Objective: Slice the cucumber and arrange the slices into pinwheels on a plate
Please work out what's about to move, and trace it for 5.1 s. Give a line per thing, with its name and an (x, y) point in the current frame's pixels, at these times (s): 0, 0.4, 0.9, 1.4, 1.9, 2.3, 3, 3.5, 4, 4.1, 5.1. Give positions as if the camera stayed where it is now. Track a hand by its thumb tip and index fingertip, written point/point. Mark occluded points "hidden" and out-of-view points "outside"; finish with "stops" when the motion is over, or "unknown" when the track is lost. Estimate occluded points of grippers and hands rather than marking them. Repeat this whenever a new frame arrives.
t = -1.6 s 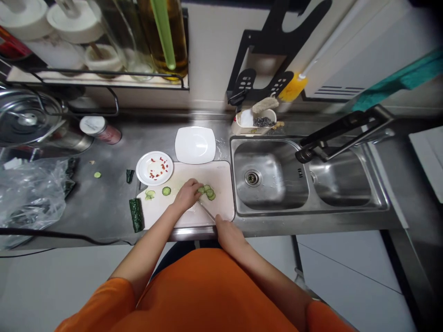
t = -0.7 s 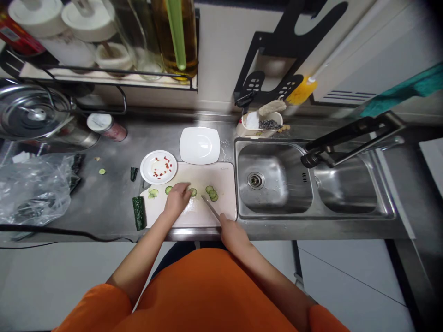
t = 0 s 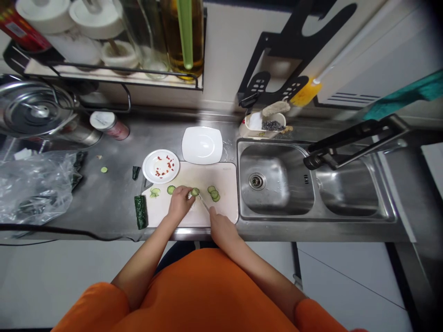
kitchen knife with black handle: (207, 207) (206, 207) (205, 208) (211, 215) (213, 217) (214, 216) (215, 218) (214, 216) (209, 210) (207, 209) (205, 208)
cucumber slice: (195, 192) (195, 192) (195, 191) (196, 192) (171, 189) stops
cucumber slice: (215, 194) (215, 194) (215, 194) (215, 194) (215, 194) (215, 194) (215, 195) (194, 193) stops
left hand: (192, 195)/(193, 189) (192, 195)/(193, 189) (192, 195)/(194, 189) (193, 194)/(193, 194) (168, 189)/(166, 189) (191, 190)/(192, 183) (211, 195)/(213, 196) (190, 192)/(192, 192) (192, 195)/(191, 190) stops
right hand: (218, 222)/(212, 211) (216, 220)/(211, 211) (215, 220)/(208, 213) (226, 233)/(218, 226) (231, 238)/(222, 227) (230, 238)/(221, 227) (231, 235)/(222, 228) (231, 235)/(222, 227) (221, 227)/(215, 219) (218, 224)/(212, 217) (214, 221)/(209, 215)

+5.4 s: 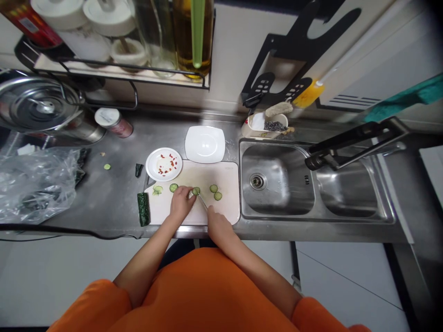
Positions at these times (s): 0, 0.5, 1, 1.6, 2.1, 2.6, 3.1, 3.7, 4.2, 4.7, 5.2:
kitchen knife with black handle: (206, 207) (210, 212) (215, 215) (214, 215) (215, 217) (215, 216) (215, 216) (208, 210) stops
cucumber slice: (197, 191) (197, 192) (186, 190) (174, 187) stops
cucumber slice: (214, 188) (214, 188) (214, 188) (214, 188) (213, 189) (204, 191) (195, 193) stops
right hand: (216, 220)/(210, 212) (222, 226)/(216, 221) (230, 236)/(222, 226) (228, 233)/(221, 225) (230, 233)/(222, 225) (230, 233)/(223, 226) (230, 234)/(222, 225) (219, 223)/(213, 217) (216, 221)/(211, 217) (216, 221)/(210, 216) (217, 225)/(212, 219)

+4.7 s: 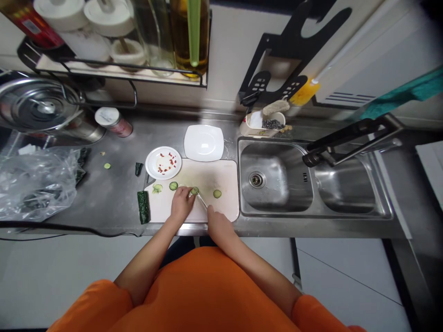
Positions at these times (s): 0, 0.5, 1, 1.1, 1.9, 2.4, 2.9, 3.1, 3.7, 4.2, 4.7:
kitchen knife with black handle: (206, 206) (206, 208) (214, 215) (214, 215) (215, 216) (216, 217) (216, 216) (215, 214) (216, 215) (217, 207) (209, 204)
cucumber slice: (195, 191) (195, 191) (192, 189) (184, 186) (173, 185) stops
cucumber slice: (217, 194) (217, 194) (217, 194) (217, 194) (217, 194) (217, 193) (215, 195) (212, 194) (213, 195) (197, 191) (197, 189)
left hand: (193, 193)/(193, 188) (193, 193)/(193, 188) (189, 189)/(188, 191) (182, 187)/(181, 187) (209, 190)/(211, 185) (217, 194)/(218, 195) (213, 194)/(214, 195) (209, 191)/(209, 192) (212, 194)/(211, 193) (194, 190)/(195, 188) (195, 192)/(194, 188)
right hand: (215, 218)/(210, 213) (216, 221)/(211, 217) (230, 234)/(222, 226) (231, 235)/(222, 224) (231, 234)/(223, 225) (232, 233)/(223, 226) (228, 231)/(223, 226) (230, 232)/(223, 226) (231, 232)/(223, 225) (227, 225)/(224, 218) (220, 220)/(213, 211)

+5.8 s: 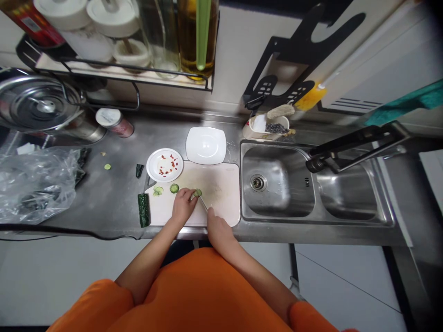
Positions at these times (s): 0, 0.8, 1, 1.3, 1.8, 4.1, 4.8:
kitchen knife with black handle: (206, 208) (215, 218) (216, 219) (216, 219) (216, 218) (238, 208) (238, 208)
white square plate: (206, 146) (206, 146) (206, 146) (206, 146) (206, 146) (209, 145) (206, 186)
cucumber slice: (197, 193) (199, 194) (196, 192) (176, 188) hidden hidden (173, 188)
left hand: (196, 195)/(196, 190) (196, 194)/(197, 195) (193, 192)/(194, 192) (173, 187)/(174, 185) (179, 192)/(182, 185) (189, 151)/(189, 145) (184, 192)/(185, 184)
right hand: (216, 222)/(210, 215) (227, 235)/(220, 230) (228, 235)/(221, 228) (230, 236)/(221, 227) (229, 235)/(220, 226) (232, 154)/(226, 150) (231, 193)/(227, 191)

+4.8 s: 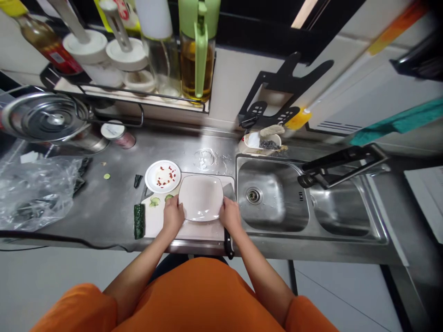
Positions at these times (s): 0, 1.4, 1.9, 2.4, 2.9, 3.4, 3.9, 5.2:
cucumber slice: (169, 198) (169, 198) (172, 198) (195, 204) (199, 202) (203, 195) (203, 186) (202, 183)
left hand: (179, 204)/(181, 195) (170, 199)/(166, 201) (174, 199)/(170, 202) (197, 203)/(191, 202) (197, 194)/(198, 202) (200, 188)/(200, 185) (199, 177)/(202, 175) (198, 189)/(203, 181)
right hand: (226, 205)/(222, 203) (221, 209)/(218, 203) (212, 208)/(207, 203) (199, 201)/(198, 202) (205, 203)/(202, 203) (207, 195)/(207, 195) (207, 185)/(206, 184) (207, 197)/(202, 189)

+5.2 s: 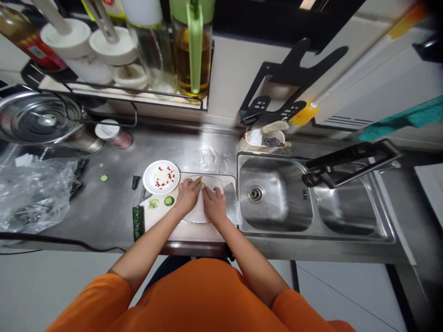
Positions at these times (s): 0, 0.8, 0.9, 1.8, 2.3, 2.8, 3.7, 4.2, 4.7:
cucumber slice: (169, 200) (169, 200) (169, 200) (195, 203) (201, 206) (202, 185) stops
left hand: (198, 189)/(203, 181) (165, 201)/(162, 198) (166, 202)/(163, 199) (196, 205)/(193, 203) (201, 203)/(203, 199) (198, 184)/(196, 182) (197, 184)/(201, 185) stops
right hand: (207, 197)/(202, 189) (208, 201)/(204, 196) (207, 203)/(203, 197) (197, 201)/(196, 200) (203, 203)/(200, 203) (208, 181)/(206, 183) stops

